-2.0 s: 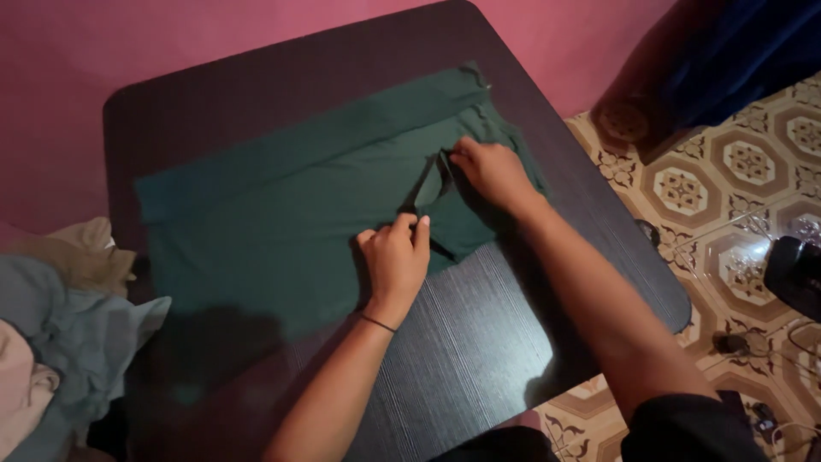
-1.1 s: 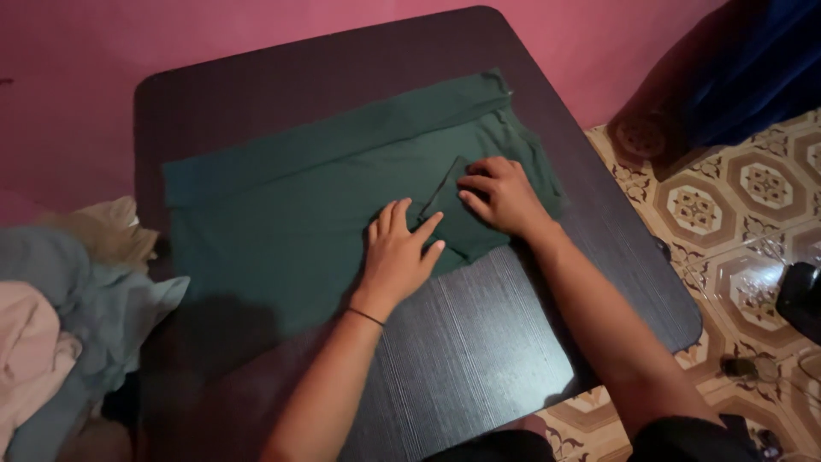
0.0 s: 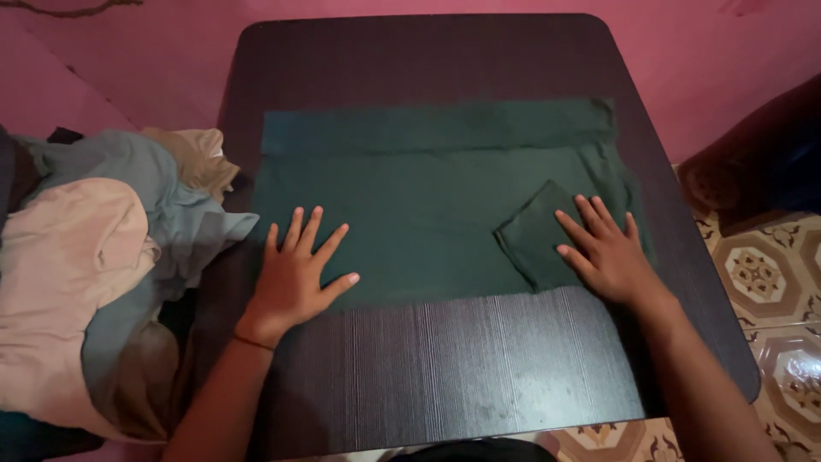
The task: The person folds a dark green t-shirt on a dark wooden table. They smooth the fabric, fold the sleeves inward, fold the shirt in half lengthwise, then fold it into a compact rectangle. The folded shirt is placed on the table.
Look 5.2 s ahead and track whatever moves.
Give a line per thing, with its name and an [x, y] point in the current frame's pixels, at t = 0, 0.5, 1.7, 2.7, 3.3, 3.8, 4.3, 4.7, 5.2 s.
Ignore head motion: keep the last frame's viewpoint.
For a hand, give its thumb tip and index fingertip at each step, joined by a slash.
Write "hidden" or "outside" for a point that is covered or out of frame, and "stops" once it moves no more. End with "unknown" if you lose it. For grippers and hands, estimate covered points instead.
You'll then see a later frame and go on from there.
dark green t-shirt: [443, 203] [443, 213] [446, 208] [444, 177] [445, 174] stops
left hand: [355, 277]/[345, 227] [349, 290]/[341, 242] [271, 328]/[270, 314] [292, 193]/[284, 190] [286, 182]/[275, 186] [286, 184]/[271, 158] [370, 217]/[357, 179] stops
right hand: [561, 250]/[556, 214] [564, 262]/[560, 224] [608, 280]/[603, 271] [580, 189]/[586, 184] [576, 180]/[597, 181] [573, 166]/[600, 168] [524, 206]/[531, 175] [612, 203]/[624, 166] [481, 185]/[492, 153]

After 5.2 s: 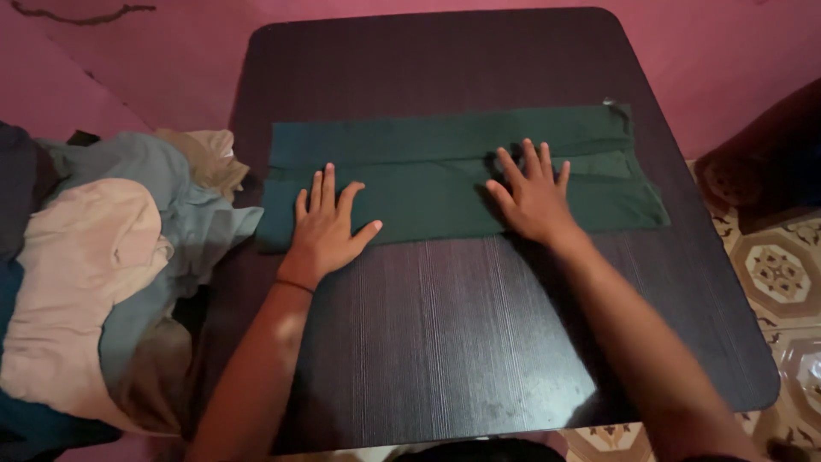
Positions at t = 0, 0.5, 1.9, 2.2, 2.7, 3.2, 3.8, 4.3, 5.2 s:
dark green t-shirt: [458, 176] [458, 179] [467, 191] [464, 191] [469, 190] stops
left hand: [375, 224]/[359, 184] [370, 202]/[357, 171] [446, 243]/[441, 212] [442, 244]/[437, 212] [352, 228]/[346, 203] [326, 223]/[321, 220] [336, 242]/[320, 234] [341, 246]/[322, 232] [338, 249]/[320, 232]
right hand: [490, 187]/[500, 154] [480, 180]/[493, 153] [480, 171]/[484, 137] [469, 192]/[475, 157] [423, 267]/[424, 225] [400, 315]/[392, 274] [405, 314]/[398, 272] [392, 392]/[364, 337] [415, 320]/[413, 259]

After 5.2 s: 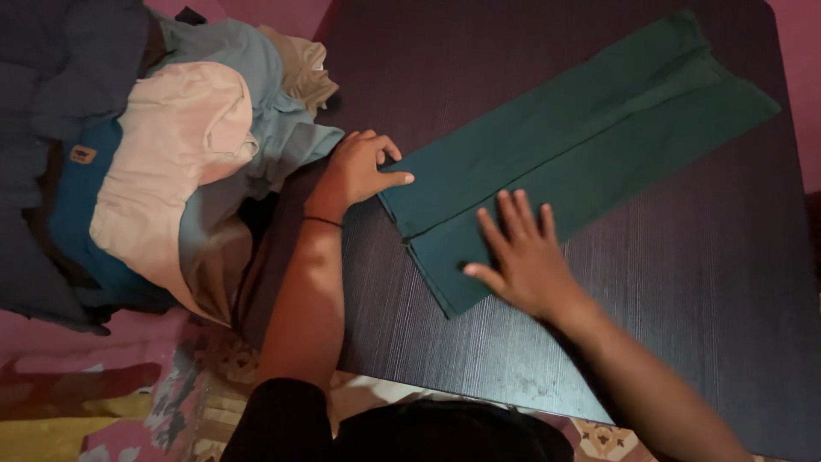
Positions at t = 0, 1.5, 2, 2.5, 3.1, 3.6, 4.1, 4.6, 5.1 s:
dark green t-shirt: [564, 157] [570, 153] [573, 140] [553, 170] [568, 162] [567, 165] [551, 160] [562, 155] [560, 158]
left hand: [407, 183]/[393, 162] [411, 167]/[384, 167] [413, 122]/[394, 97] [417, 109]/[399, 88] [529, 100]/[506, 91] [503, 146]/[496, 117] [499, 166]/[470, 161] [500, 138]/[476, 145] [512, 127]/[491, 130]
right hand: [466, 272]/[480, 213] [438, 302]/[447, 251] [471, 258]/[467, 261] [509, 245]/[499, 229] [626, 177]/[603, 177] [595, 206]/[628, 172] [605, 183]/[647, 143] [625, 179]/[672, 141] [621, 175]/[645, 183]

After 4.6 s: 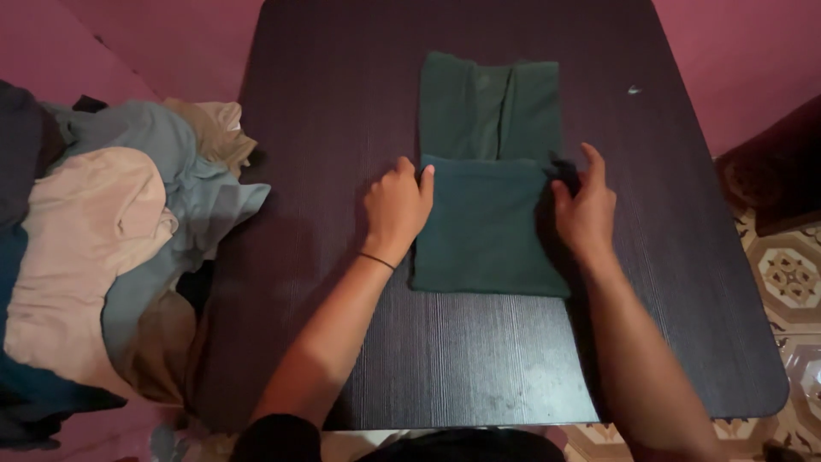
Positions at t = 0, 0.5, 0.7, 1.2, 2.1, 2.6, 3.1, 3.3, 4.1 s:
left hand: [429, 172]/[410, 182] [439, 160]/[422, 164] [432, 159]/[415, 161] [438, 168]/[418, 166] [458, 171]/[436, 158] [434, 166]/[423, 149] [429, 169]/[412, 151] [454, 180]/[449, 158] [470, 255]/[455, 189]
right hand: [553, 187]/[583, 147] [550, 183]/[573, 186] [556, 182]/[574, 182] [551, 181]/[575, 183] [534, 176]/[563, 160] [561, 170]/[590, 142] [556, 179]/[574, 166] [541, 178]/[555, 165] [499, 222]/[522, 179]

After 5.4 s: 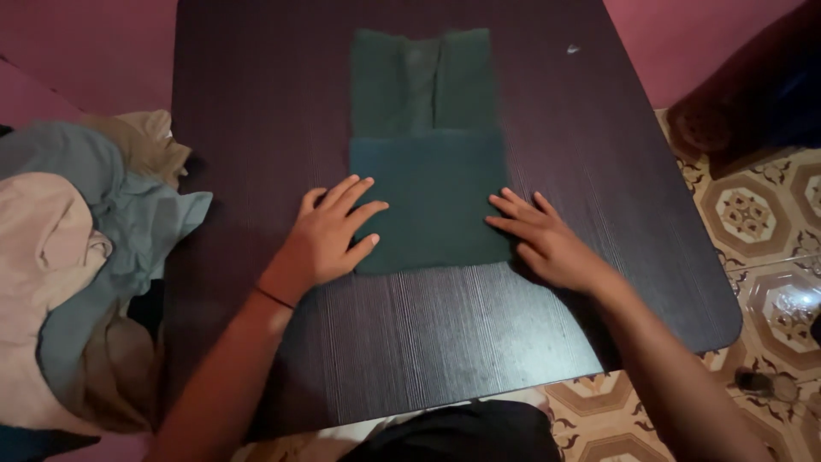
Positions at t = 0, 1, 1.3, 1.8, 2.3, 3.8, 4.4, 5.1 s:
dark green t-shirt: [427, 154] [392, 158] [394, 161] [402, 181] [421, 174] [408, 163] [414, 175] [413, 183]
left hand: [375, 237]/[382, 207] [315, 249]/[341, 225] [329, 254]/[344, 240] [332, 258]/[349, 249] [328, 167]/[330, 160] [343, 183]/[325, 149] [347, 211]/[351, 172] [339, 215]/[345, 178]
right hand: [526, 246]/[491, 223] [503, 245]/[470, 233] [501, 243]/[470, 231] [504, 242]/[478, 239] [509, 139]/[502, 153] [463, 157]/[486, 135] [481, 190]/[492, 149] [487, 191]/[491, 165]

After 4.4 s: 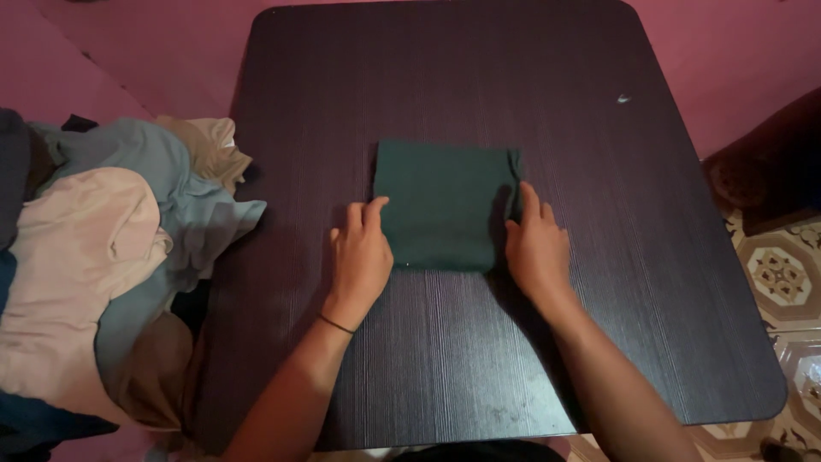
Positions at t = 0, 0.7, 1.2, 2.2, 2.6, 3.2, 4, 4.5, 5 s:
left hand: [379, 236]/[387, 199] [372, 240]/[382, 206] [376, 228]/[362, 211] [430, 253]/[409, 207] [430, 260]/[413, 209] [428, 260]/[412, 209] [422, 256]/[395, 206] [348, 215]/[340, 179] [329, 209]/[330, 195]
right hand: [511, 226]/[525, 188] [517, 228]/[523, 203] [509, 223]/[529, 207] [454, 252]/[492, 208] [467, 226]/[495, 189] [478, 214]/[504, 186] [489, 231]/[515, 194] [435, 234]/[447, 209] [414, 243]/[381, 226]

